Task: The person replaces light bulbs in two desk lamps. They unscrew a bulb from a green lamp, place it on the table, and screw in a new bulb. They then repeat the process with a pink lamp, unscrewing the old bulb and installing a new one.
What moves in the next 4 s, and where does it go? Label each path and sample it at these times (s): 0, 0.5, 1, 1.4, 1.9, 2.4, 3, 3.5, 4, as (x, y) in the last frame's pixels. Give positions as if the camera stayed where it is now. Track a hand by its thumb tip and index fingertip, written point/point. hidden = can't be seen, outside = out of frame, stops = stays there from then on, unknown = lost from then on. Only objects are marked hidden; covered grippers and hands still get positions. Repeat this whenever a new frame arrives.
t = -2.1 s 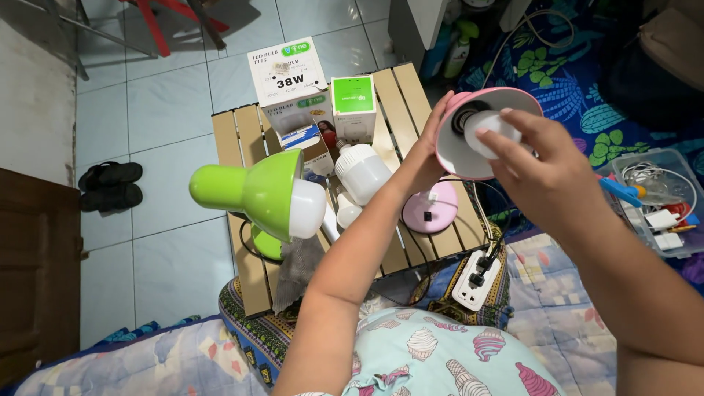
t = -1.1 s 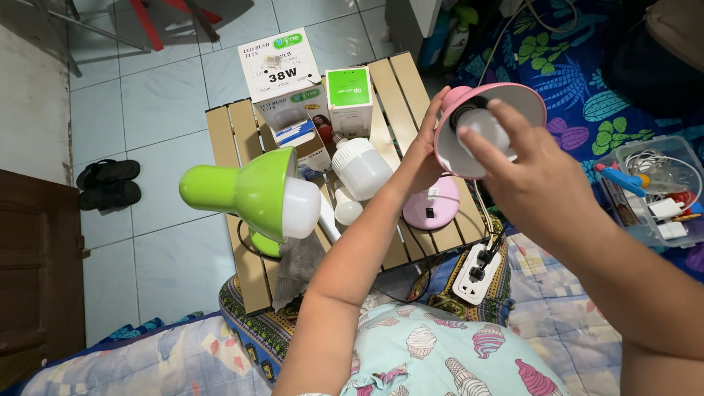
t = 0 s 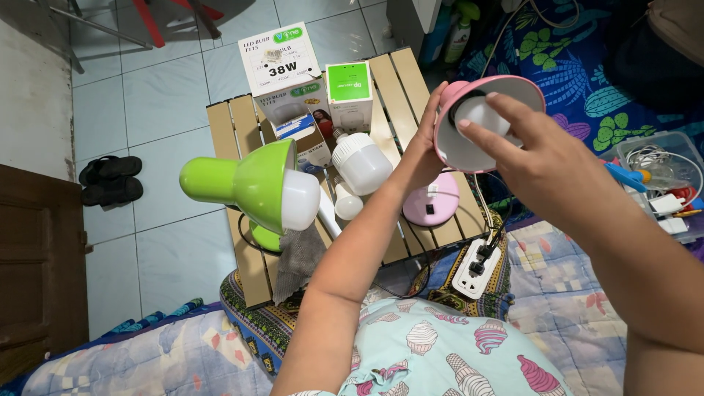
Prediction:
small white LED bulb: (482, 119) (482, 118) (483, 126) (482, 125) (485, 119) (484, 124) (482, 123) (483, 126) (478, 134)
left hand: (454, 126)/(442, 83) (465, 141)/(444, 83) (460, 130)/(441, 83) (461, 134)/(440, 82) (466, 145)/(440, 85) (468, 153)/(440, 84) stops
right hand: (499, 161)/(465, 130) (462, 139)/(477, 97) (478, 152)/(478, 110) (474, 151)/(467, 112) (470, 134)/(491, 99) (492, 156)/(479, 106) (464, 139)/(479, 103) (480, 155)/(480, 115) (457, 159)/(462, 115)

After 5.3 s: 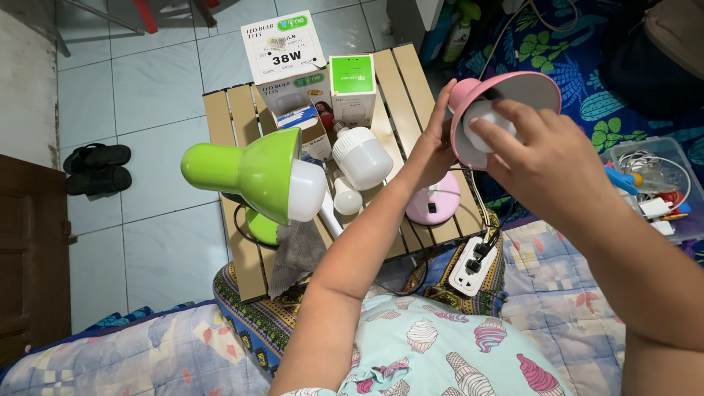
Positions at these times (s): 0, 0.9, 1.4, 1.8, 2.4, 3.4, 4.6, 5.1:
pink desk lamp: (483, 129) (481, 130) (481, 140) (479, 137) (470, 133) (464, 132) stops
left hand: (476, 149)/(450, 82) (476, 156)/(437, 83) (428, 221)/(433, 195) (419, 233)/(421, 208) (432, 242)/(426, 217) (428, 242)/(428, 219) (428, 239)/(431, 216) (425, 235)/(436, 215)
right hand: (486, 159)/(474, 124) (479, 173)/(493, 146) (470, 213)/(474, 210) (439, 234)/(434, 211) (445, 214)/(443, 199) (440, 211)/(438, 197) (442, 211)/(438, 200) (499, 170)/(504, 161)

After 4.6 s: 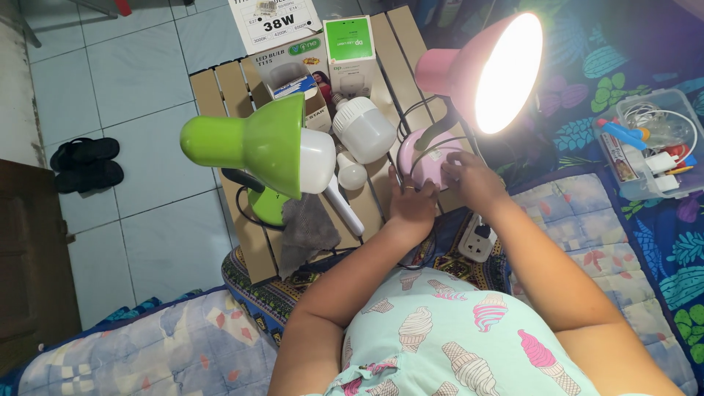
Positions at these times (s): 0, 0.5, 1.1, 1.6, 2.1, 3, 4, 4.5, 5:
small white LED bulb: (503, 80) (503, 80) (504, 98) hidden hidden hidden hidden hidden hidden
pink desk lamp: (468, 90) (468, 90) (469, 96) (487, 120) (493, 130) stops
left hand: (433, 208)/(435, 185) (430, 204)/(440, 183) (424, 205)/(432, 185) (422, 203)/(431, 183) (424, 206)/(430, 182) (426, 206)/(429, 188) (427, 209)/(428, 188) (426, 206)/(431, 182) (447, 224)/(452, 206)
right hand: (447, 179)/(443, 168) (506, 130)/(510, 121) (474, 146)/(500, 60) (459, 169)/(537, 125) (472, 189)/(554, 150) (443, 182)/(441, 168) (447, 179)/(439, 163) (454, 170)/(449, 160) (546, 206)/(544, 191)

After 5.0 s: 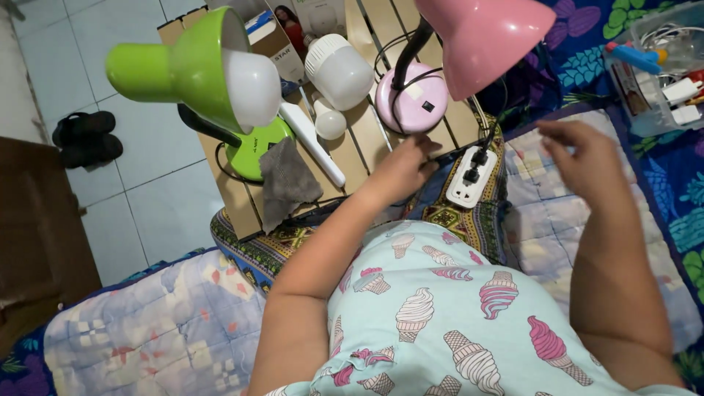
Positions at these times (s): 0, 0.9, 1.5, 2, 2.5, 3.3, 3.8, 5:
pink lamp's black plug and cord: (471, 175) (475, 175) (484, 163) (689, 34) outside (462, 35) hidden (493, 168)
left hand: (433, 168)/(438, 148) (471, 196)/(465, 166) (473, 198)/(470, 166) (427, 145)/(411, 110) (426, 170)/(435, 150) (445, 120)/(442, 80) (348, 79)/(340, 56) (386, 78)/(393, 52)
right hand: (543, 139)/(541, 123) (473, 180)/(486, 177) (479, 160)/(493, 154) (669, 61)/(670, 29) (660, 3)/outside (446, 57)/(438, 28) outside (484, 187)/(465, 170)

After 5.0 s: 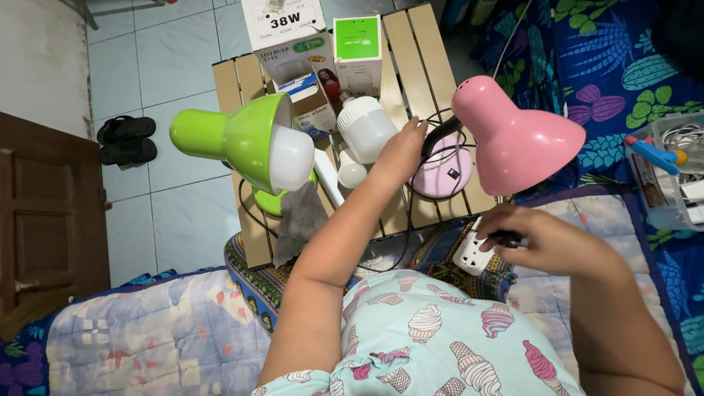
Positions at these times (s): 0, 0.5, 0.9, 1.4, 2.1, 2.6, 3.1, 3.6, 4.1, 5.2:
pink desk lamp: (500, 140) (500, 140) (500, 140) (500, 140) (500, 140) (498, 127) (493, 60) (474, 17) (473, 20) (408, 100)
pink lamp's black plug and cord: (506, 239) (491, 202) (536, 54) (467, 120) (413, 171) (407, 129) (403, 93) (399, 64) (394, 68) (379, 87)
left hand: (416, 140)/(426, 119) (430, 195)/(434, 183) (412, 144)/(416, 147) (417, 133)/(412, 121) (425, 176)/(426, 164) (420, 153)/(430, 136) (424, 85)/(425, 87) (419, 83)/(414, 71) (418, 96)/(399, 59) (246, 220)/(242, 212)
right hand: (496, 253)/(479, 235) (479, 218)/(460, 198) (501, 73)/(511, 50) (531, 99)/(535, 89) (441, 179)/(440, 166) (439, 134)/(440, 113) (449, 65)/(453, 48) (443, 27)/(444, 11) (451, 59)/(448, 48) (388, 199)/(391, 192)

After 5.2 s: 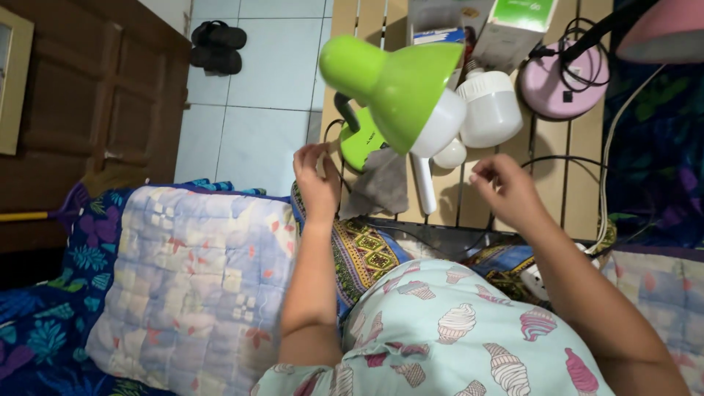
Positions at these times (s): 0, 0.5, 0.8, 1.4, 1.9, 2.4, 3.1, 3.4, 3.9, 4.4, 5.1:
green desk lamp with bulb: (394, 93) (394, 93) (394, 93) (394, 93) (394, 93) (394, 93) (399, 71) (401, 71) (335, 100) (330, 95) (335, 100)
grey cloth: (380, 184) (380, 184) (380, 184) (380, 184) (380, 184) (380, 184) (391, 165) (406, 162) hidden hidden hidden
white power strip: (539, 279) (539, 279) (561, 257) stops
green lamp's black plug and cord: (571, 244) (571, 244) (571, 244) (577, 239) (540, 307) (364, 245) (270, 100) (279, 75) (227, 92) (241, 87) (249, 86)
left hand: (327, 160)/(326, 150) (507, 231)/(516, 214) (566, 274)/(571, 227) (551, 276)/(556, 230) (503, 266)/(512, 216) (358, 229)/(375, 246) (348, 120)/(315, 101) (353, 102)/(337, 106) (304, 128)/(290, 132) (312, 134)/(300, 134) (318, 140)/(308, 133)
right hand: (473, 180)/(478, 173) (629, 211)/(636, 209) (584, 257)/(609, 241) (569, 241)/(587, 244) (543, 325)/(533, 312) (421, 184)/(416, 163) (405, 174)/(396, 168) (417, 153)/(404, 151) (337, 129)/(335, 117) (367, 134)/(371, 124) (383, 136)/(388, 127)

